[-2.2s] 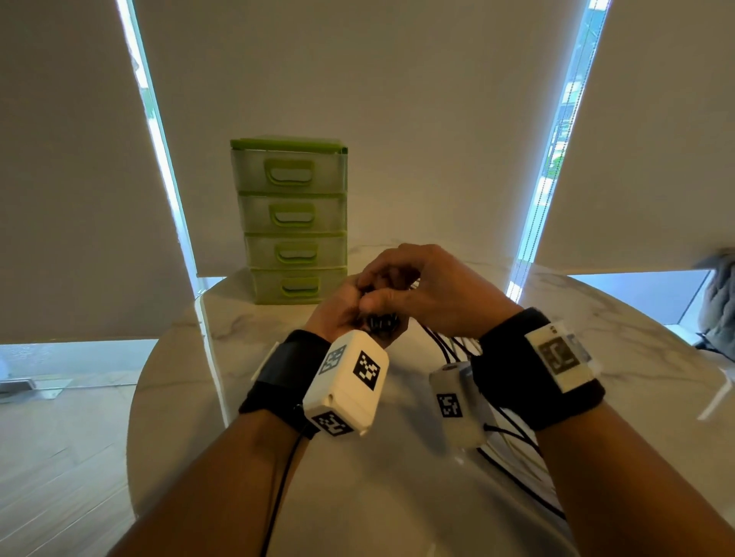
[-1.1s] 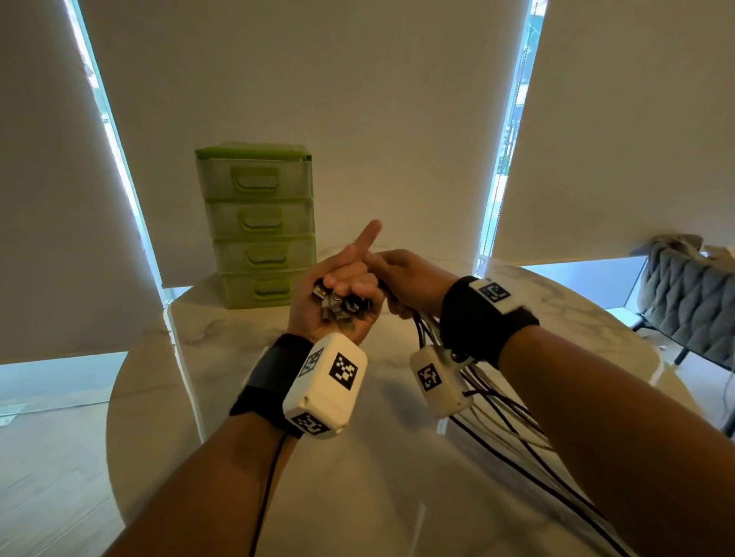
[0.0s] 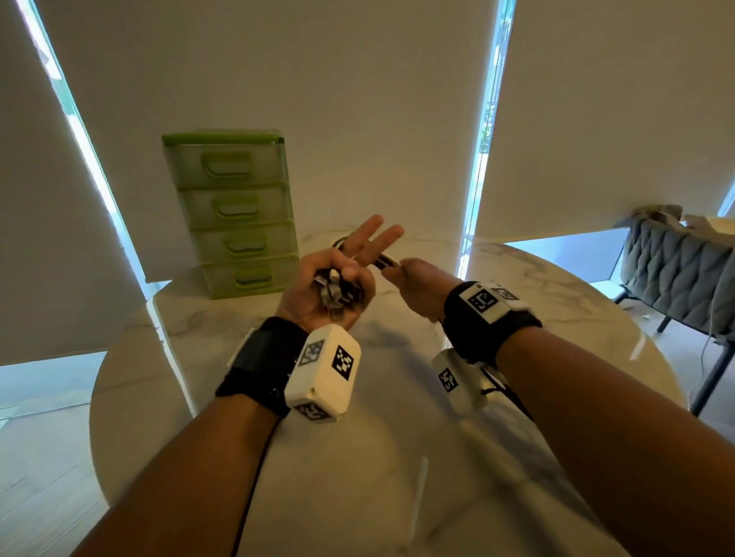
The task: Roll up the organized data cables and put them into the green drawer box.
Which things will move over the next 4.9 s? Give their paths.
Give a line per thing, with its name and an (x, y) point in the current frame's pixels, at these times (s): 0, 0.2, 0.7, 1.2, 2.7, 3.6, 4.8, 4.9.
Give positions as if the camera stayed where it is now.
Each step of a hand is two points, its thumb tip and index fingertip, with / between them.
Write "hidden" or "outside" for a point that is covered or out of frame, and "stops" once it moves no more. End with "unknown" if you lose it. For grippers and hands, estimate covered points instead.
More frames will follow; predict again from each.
bundle of black and white data cables: (340, 287) (355, 278) (348, 302) (354, 299) (357, 289) (347, 281) (321, 294) (325, 291)
left hand: (364, 266)/(388, 224) (328, 262)/(349, 228) (330, 277)/(347, 256) (366, 265)/(392, 290) (366, 262)/(380, 254) (321, 250)/(339, 236) (333, 247)/(324, 239) (346, 261)/(347, 267)
right hand: (386, 269)/(394, 285) (375, 304)/(391, 320) (387, 335)/(400, 325) (331, 270)/(349, 277) (337, 191)/(357, 254) (386, 194)/(384, 223) (360, 301)/(362, 305) (344, 282)/(351, 294)

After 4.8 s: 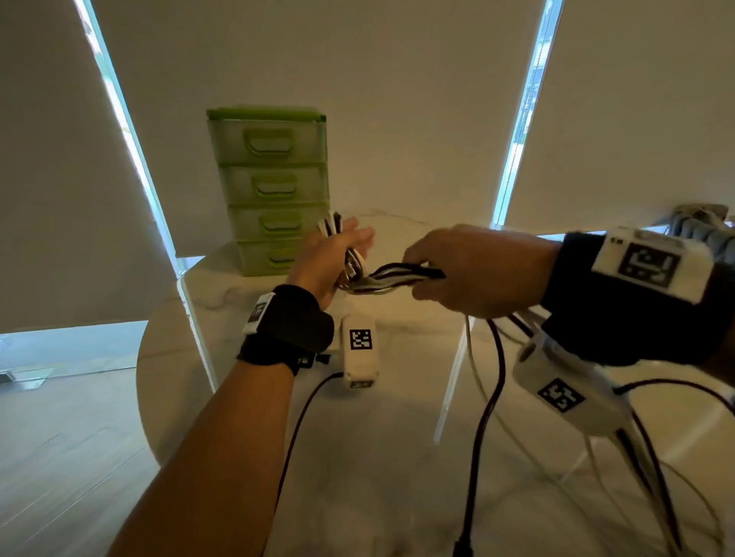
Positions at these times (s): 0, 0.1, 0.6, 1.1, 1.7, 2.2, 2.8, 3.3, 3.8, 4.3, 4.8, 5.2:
bundle of black and white data cables: (362, 276) (368, 273) (388, 263) (409, 265) (382, 256) (385, 260) (394, 257) (391, 257) (378, 246) (369, 248) (361, 248) (354, 242)
left hand: (374, 229)/(363, 222) (387, 244)/(387, 251) (407, 231)/(418, 255) (417, 267)/(428, 272) (380, 240)/(399, 235) (383, 237)/(406, 223) (399, 239)/(401, 247) (394, 230)/(420, 211) (364, 221)/(391, 193) (352, 219)/(367, 193) (360, 220)/(358, 203) (350, 208)/(353, 194)
right hand: (406, 285)/(408, 289) (393, 265)/(399, 277) (377, 208)/(362, 214) (398, 216)/(401, 225) (378, 215)/(372, 219) (391, 197)/(372, 237) (380, 202)/(393, 238) (399, 202)/(384, 228) (410, 240)/(391, 242) (407, 279)/(415, 276) (408, 331)/(419, 326) (407, 338)/(413, 344)

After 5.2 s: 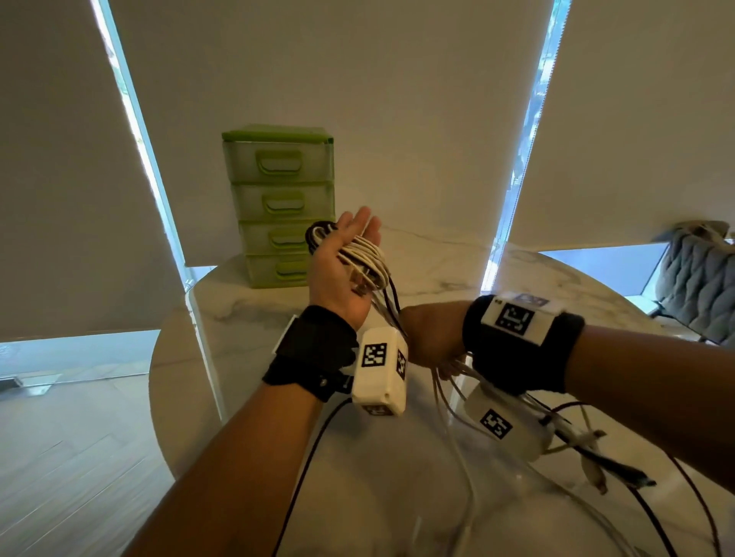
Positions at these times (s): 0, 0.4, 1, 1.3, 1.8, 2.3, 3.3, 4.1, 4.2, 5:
bundle of black and white data cables: (358, 258) (357, 279) (323, 252) (329, 262) (358, 269) (346, 263) (342, 267) (381, 288) (381, 287) (389, 280)
left hand: (355, 227)/(358, 212) (343, 247)/(346, 249) (297, 227)/(309, 204) (321, 232)/(337, 222) (363, 259)/(376, 257) (346, 227)/(367, 219) (354, 252)/(352, 253) (344, 205)/(389, 253) (369, 220)/(403, 257) (390, 249)/(399, 263)
right hand: (407, 351)/(414, 358) (408, 191)/(408, 209) (431, 212)/(444, 218) (431, 197)/(443, 227) (384, 292)/(358, 206) (365, 302)/(380, 315) (382, 289)/(365, 290) (361, 245)/(390, 261) (363, 245)/(384, 264) (355, 216)/(379, 248)

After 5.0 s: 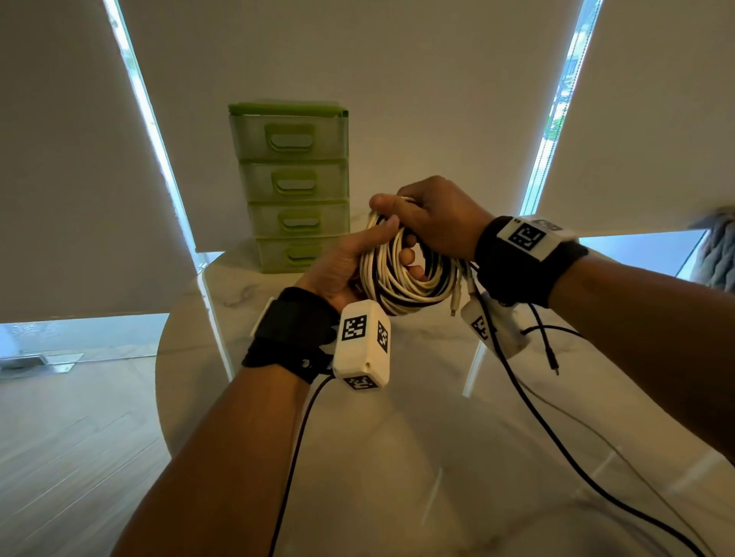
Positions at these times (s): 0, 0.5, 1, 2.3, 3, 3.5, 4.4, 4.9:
bundle of black and white data cables: (408, 266) (393, 259) (378, 262) (376, 242) (348, 241) (394, 279) (393, 254) (365, 244)
left hand: (411, 232)/(419, 248) (391, 249)/(396, 245) (375, 247)/(392, 246) (353, 220)/(369, 214) (341, 202)/(349, 217) (410, 211)/(419, 258) (387, 242)/(412, 239) (357, 231)/(383, 231)
right hand: (372, 196)/(397, 232) (393, 243)/(390, 243) (419, 235)/(409, 275) (440, 225)/(408, 254) (408, 331)/(400, 341) (409, 258)/(412, 269) (421, 210)/(414, 210) (435, 212)/(415, 214)

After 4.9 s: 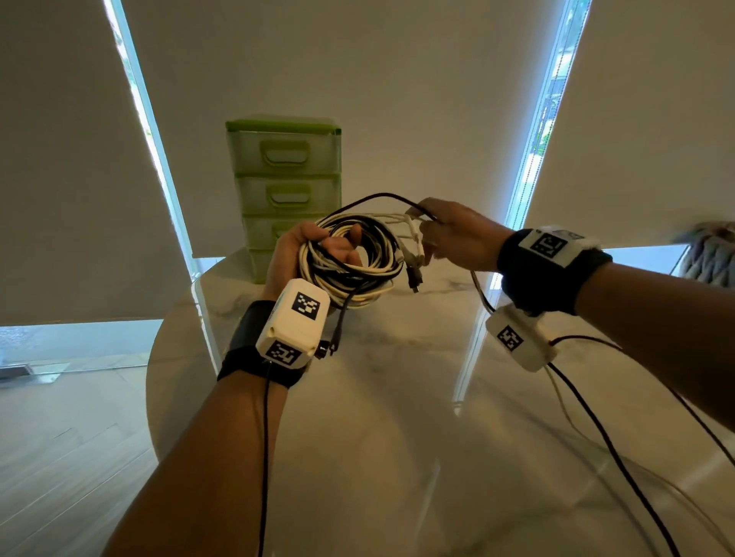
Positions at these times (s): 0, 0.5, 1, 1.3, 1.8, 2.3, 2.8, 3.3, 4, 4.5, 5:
bundle of black and white data cables: (356, 257) (363, 260) (356, 254) (352, 249) (333, 240) (335, 246) (355, 259) (383, 289) (393, 284) (388, 280) (370, 263)
left hand: (348, 245)/(373, 245) (354, 253)/(381, 252) (346, 244)/(376, 240) (344, 234)/(362, 226) (313, 224)/(323, 218) (326, 219)/(331, 227) (367, 219)/(371, 242) (351, 200)/(415, 253) (398, 277)/(410, 264) (383, 269)/(397, 261) (359, 249)/(373, 241)
right hand: (423, 227)/(404, 229) (421, 232)/(410, 248) (415, 213)/(394, 269) (407, 254)/(392, 263) (370, 306)/(358, 342) (380, 299)/(376, 300) (375, 277)/(374, 294) (355, 270)/(362, 264) (365, 233)/(384, 221) (373, 203)/(388, 260) (364, 198)/(395, 247)

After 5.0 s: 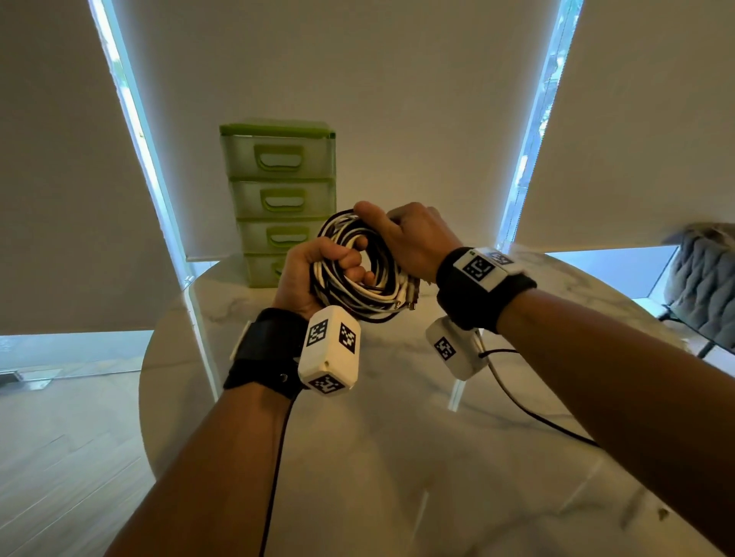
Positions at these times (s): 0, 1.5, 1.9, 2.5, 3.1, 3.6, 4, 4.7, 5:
bundle of black and white data cables: (364, 268) (353, 260) (355, 257) (327, 247) (389, 280) (379, 276) (367, 278) (359, 276) (356, 269)
left hand: (353, 254)/(367, 245) (333, 242)/(353, 232) (333, 240)/(353, 229) (323, 229)/(326, 228) (324, 196)/(413, 225) (367, 260)/(386, 250) (354, 262)/(378, 253) (348, 268)/(370, 255) (350, 259)/(359, 248)
right hand: (358, 203)/(389, 250) (384, 208)/(384, 263) (399, 229)/(389, 253) (364, 326)/(357, 330) (345, 223)/(360, 223) (379, 203)/(378, 229) (363, 263)/(362, 235) (361, 267)/(351, 257) (362, 261)/(349, 257)

